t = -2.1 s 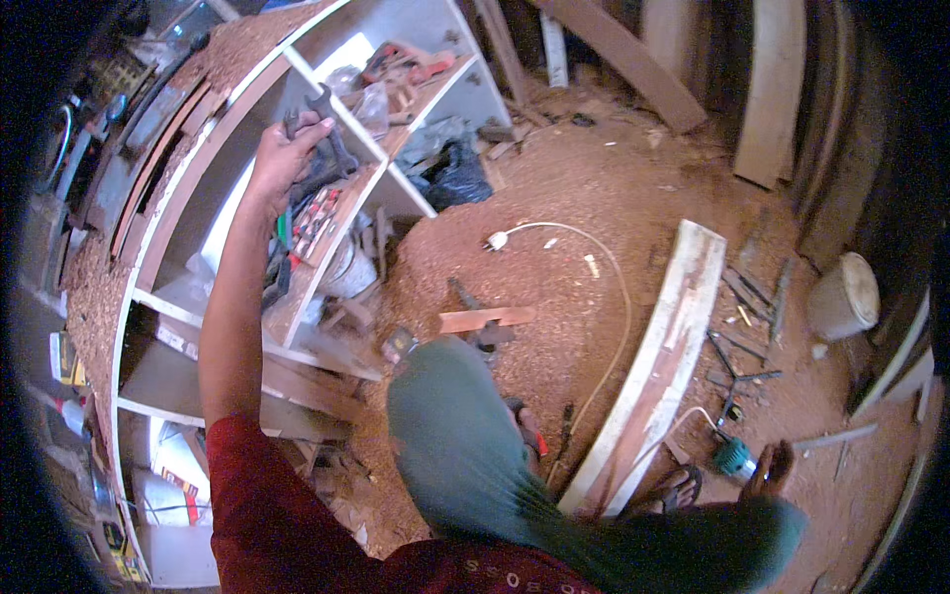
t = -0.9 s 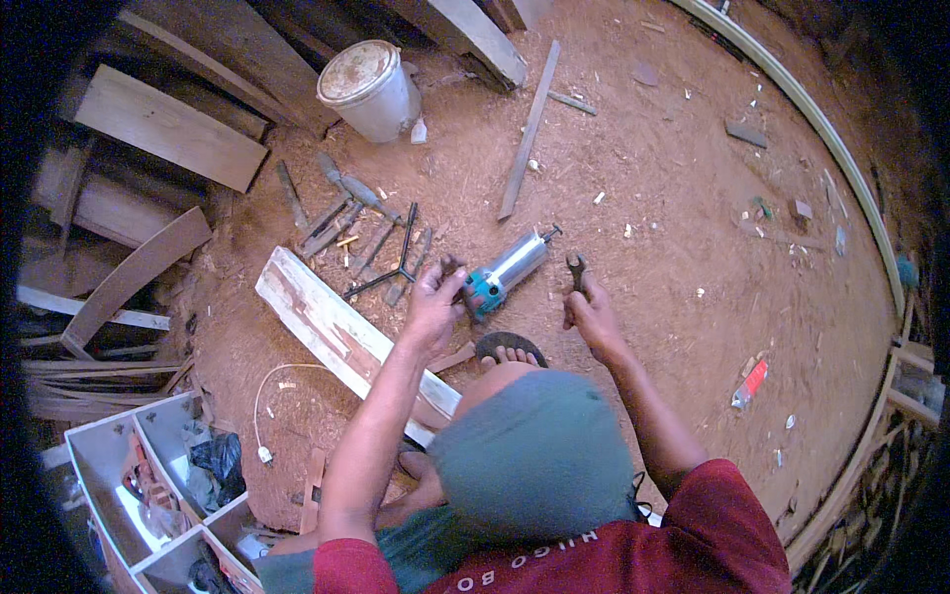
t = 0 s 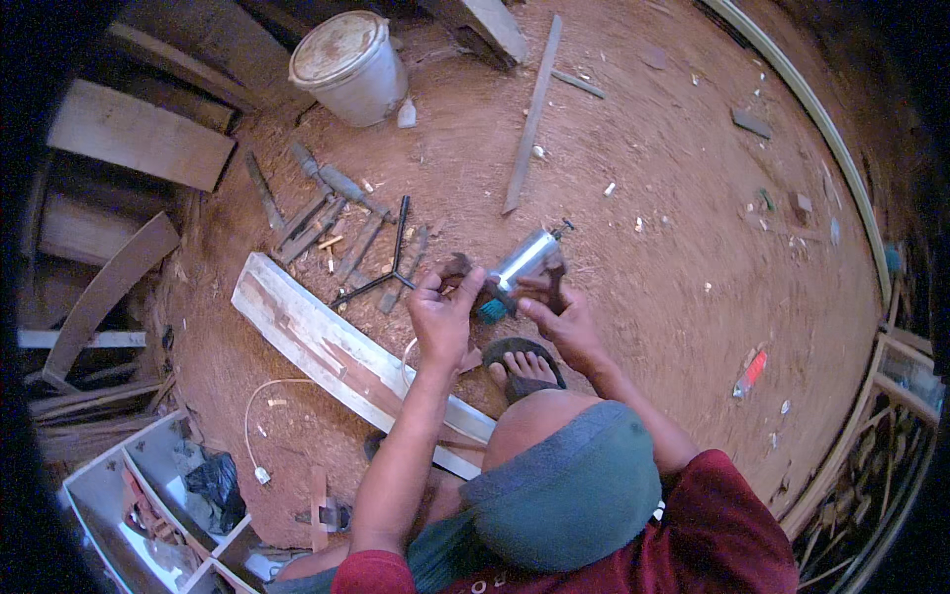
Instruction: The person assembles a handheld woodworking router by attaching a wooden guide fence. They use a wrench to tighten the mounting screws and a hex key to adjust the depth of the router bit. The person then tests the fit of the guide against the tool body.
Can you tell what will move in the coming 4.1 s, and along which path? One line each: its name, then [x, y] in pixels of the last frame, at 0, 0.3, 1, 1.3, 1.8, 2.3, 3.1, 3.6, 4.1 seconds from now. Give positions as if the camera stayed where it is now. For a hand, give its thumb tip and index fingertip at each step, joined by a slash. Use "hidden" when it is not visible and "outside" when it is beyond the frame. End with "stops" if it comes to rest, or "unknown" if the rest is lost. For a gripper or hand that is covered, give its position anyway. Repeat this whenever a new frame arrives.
teal and silver trim router: [515, 272] [515, 272] [516, 264] [522, 280] [528, 306] [508, 317] stops
large dark open-end wrench: [555, 282] [583, 294] [587, 279] [582, 294] [583, 331] [612, 318] [587, 302] [576, 302] [576, 300]
slim open-end wrench: [491, 288] [538, 284] [566, 260] [564, 274] [569, 311] [583, 323] [578, 318] hidden hidden
dark router bit: [566, 226] [566, 226] [564, 223] [570, 242] [586, 283] stops
left hand: [480, 273]/[469, 265] [513, 295]/[494, 274] [523, 287]/[507, 238] [524, 304]/[522, 254] [530, 330]/[539, 280] [580, 317]/[563, 271] [570, 314]/[563, 277] [564, 310]/[560, 277] [563, 310]/[559, 278]
right hand: [523, 304]/[520, 291] [556, 307]/[557, 299] [579, 284]/[584, 280] [579, 303]/[585, 293] [580, 343]/[585, 332] [615, 327]/[603, 319] [590, 317]/[595, 308] [584, 317]/[587, 299] [579, 316]/[593, 299]

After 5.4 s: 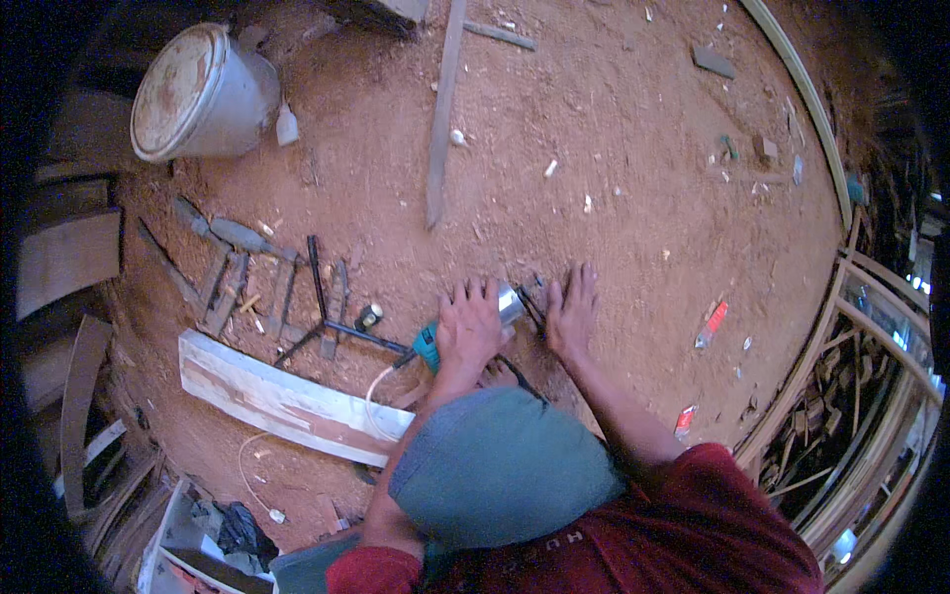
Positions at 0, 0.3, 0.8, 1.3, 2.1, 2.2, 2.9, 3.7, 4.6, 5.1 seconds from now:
teal and silver trim router: [468, 327] [468, 332] [464, 328] [446, 329] [450, 318] [450, 318] [449, 319] [454, 318] [445, 335] [480, 322]
large dark open-end wrench: [537, 312] [538, 318] [532, 314] [536, 306] [540, 304] [540, 300] [558, 312] [563, 329] [562, 241] [568, 311]
slim open-end wrench: [528, 312] [529, 316] [526, 314] [531, 320] [531, 314] [532, 315] [534, 318] [541, 325] [525, 287] [524, 285]
left hand: [507, 330]/[490, 285] [506, 334]/[490, 289] [506, 334]/[490, 285] [524, 311]/[509, 275] [521, 304]/[508, 267] [522, 305]/[509, 267] [524, 282]/[506, 262] [525, 328]/[535, 311] [541, 296]/[528, 282] [531, 291]/[530, 276]
right hand: [554, 286]/[580, 264] [561, 292]/[581, 271] [554, 292]/[575, 268] [547, 321]/[552, 312] [546, 314]/[556, 306] [545, 317]/[555, 309] [557, 331]/[564, 325] [544, 341]/[549, 341] [524, 259]/[535, 264] [557, 325]/[557, 319]

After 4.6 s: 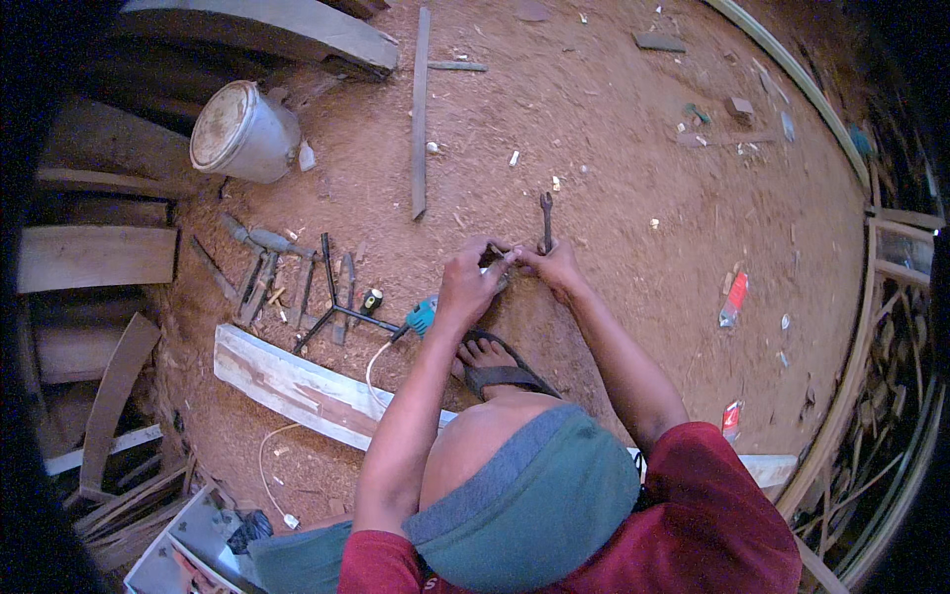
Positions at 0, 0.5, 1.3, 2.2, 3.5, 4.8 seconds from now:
teal and silver trim router: [433, 309] [469, 299] [472, 311] [459, 300] stops
large dark open-end wrench: [548, 227] [556, 282] hidden [441, 251] stops
slim open-end wrench: [497, 252] [501, 255] hidden [427, 230] hidden hidden
dark router bit: [518, 255] [519, 254] [515, 280] [563, 243] hidden hidden
left hand: [511, 257]/[501, 250] [507, 259]/[504, 246] [515, 264]/[522, 259] [428, 239]/[421, 235] outside outside
right hand: [518, 252]/[530, 257] [547, 298]/[551, 299] [505, 296]/[497, 294] [568, 264]/[574, 252] [340, 357]/[331, 355] [359, 268]/[349, 269]

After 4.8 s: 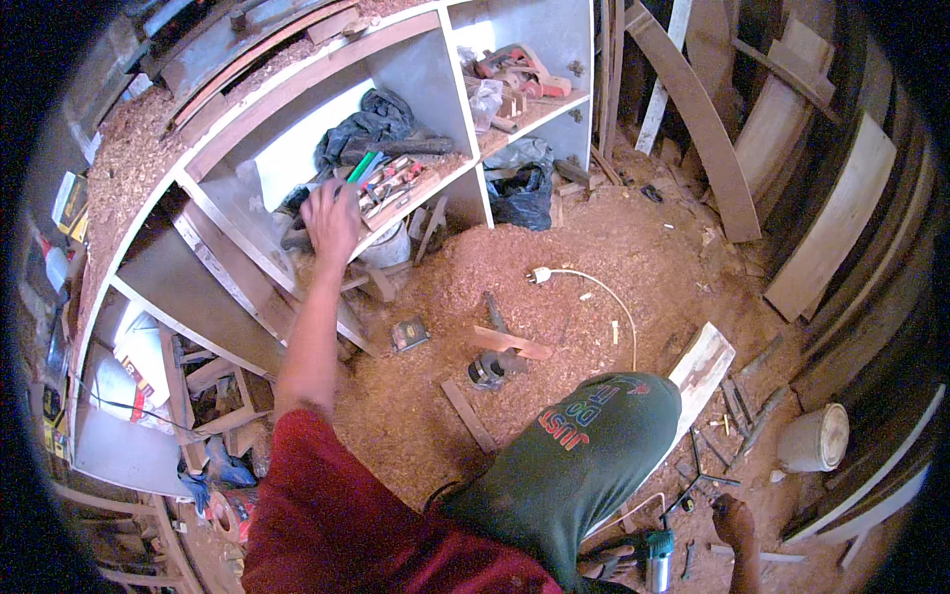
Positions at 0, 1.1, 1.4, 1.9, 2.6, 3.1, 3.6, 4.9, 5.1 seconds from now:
blue router bit: hidden [507, 253] [533, 247] [587, 234] [693, 214] [772, 519] outside [642, 586] [641, 584]
left hand: [353, 202]/[355, 186] [528, 228]/[534, 234] [665, 425]/[667, 425] [599, 307]/[601, 302] [692, 190]/[717, 172] [775, 511]/[784, 509] [637, 566]/[666, 564] stops
right hand: [717, 513]/[720, 505] [723, 475]/[724, 471] [702, 455]/[704, 448] [678, 441]/[683, 422] [776, 454]/[782, 437] [763, 529]/[779, 525] outside [648, 590]/[646, 585] [646, 588]/[644, 585]

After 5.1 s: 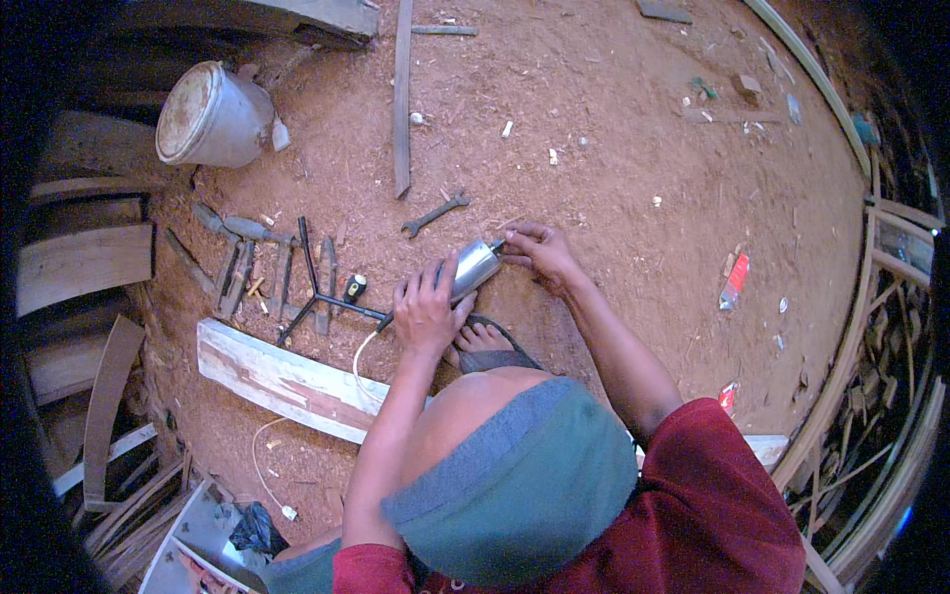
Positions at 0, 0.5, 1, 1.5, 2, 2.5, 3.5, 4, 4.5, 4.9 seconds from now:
large dark open-end wrench: [425, 245] [425, 245] [425, 245] [425, 245] [425, 245] [572, 269] [567, 237] [557, 246] stops
slim open-end wrench: [435, 214] [435, 214] [435, 214] [435, 214] [435, 214] [435, 214] [445, 209] [451, 215] [472, 239] [471, 231]
left hand: [468, 301]/[453, 253] [467, 299]/[451, 253] [469, 301]/[456, 254] [468, 300]/[454, 253] [494, 295]/[475, 248] [514, 259]/[504, 244] [467, 229]/[455, 212] [443, 228]/[442, 218] [487, 245]/[477, 244] [510, 229]/[487, 231]
right hand: [507, 237]/[505, 232] [500, 239]/[503, 236] [508, 243]/[510, 247] [505, 245]/[506, 244] [560, 269]/[559, 250] [583, 292]/[589, 282] [563, 255]/[568, 248] [548, 260]/[554, 258] [538, 264]/[546, 261] [534, 261]/[544, 261]

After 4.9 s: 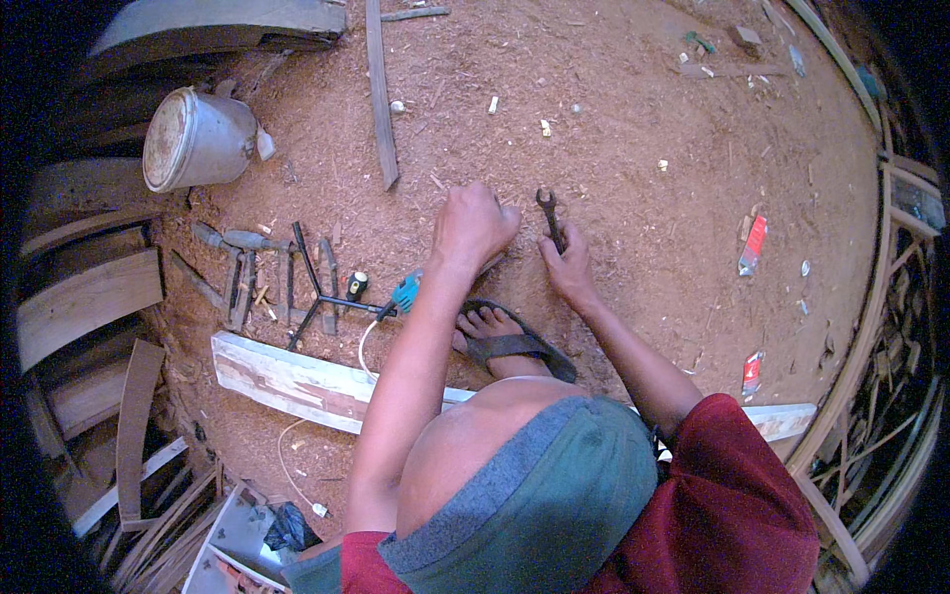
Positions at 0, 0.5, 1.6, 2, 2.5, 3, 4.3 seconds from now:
teal and silver trim router: [430, 284] [454, 268] [420, 297] [427, 295] [422, 297] [413, 301] [408, 300]
large dark open-end wrench: [554, 223] [540, 217] [541, 214] [543, 201] [546, 220] [511, 217] [526, 168]
slim open-end wrench: [465, 215] [464, 205] [469, 204] [470, 203] [470, 202] [470, 202] [505, 176]
left hand: [506, 208]/[483, 212] [473, 199]/[437, 175] [503, 264]/[489, 218] [502, 264]/[489, 217] [503, 267]/[488, 218] [504, 268]/[489, 218] [482, 239]/[469, 229]
right hand: [538, 238]/[549, 236] [503, 231]/[524, 233] [506, 227]/[526, 222] [519, 208]/[533, 204] [532, 222]/[543, 218] [504, 222]/[516, 210] [502, 180]/[509, 183]

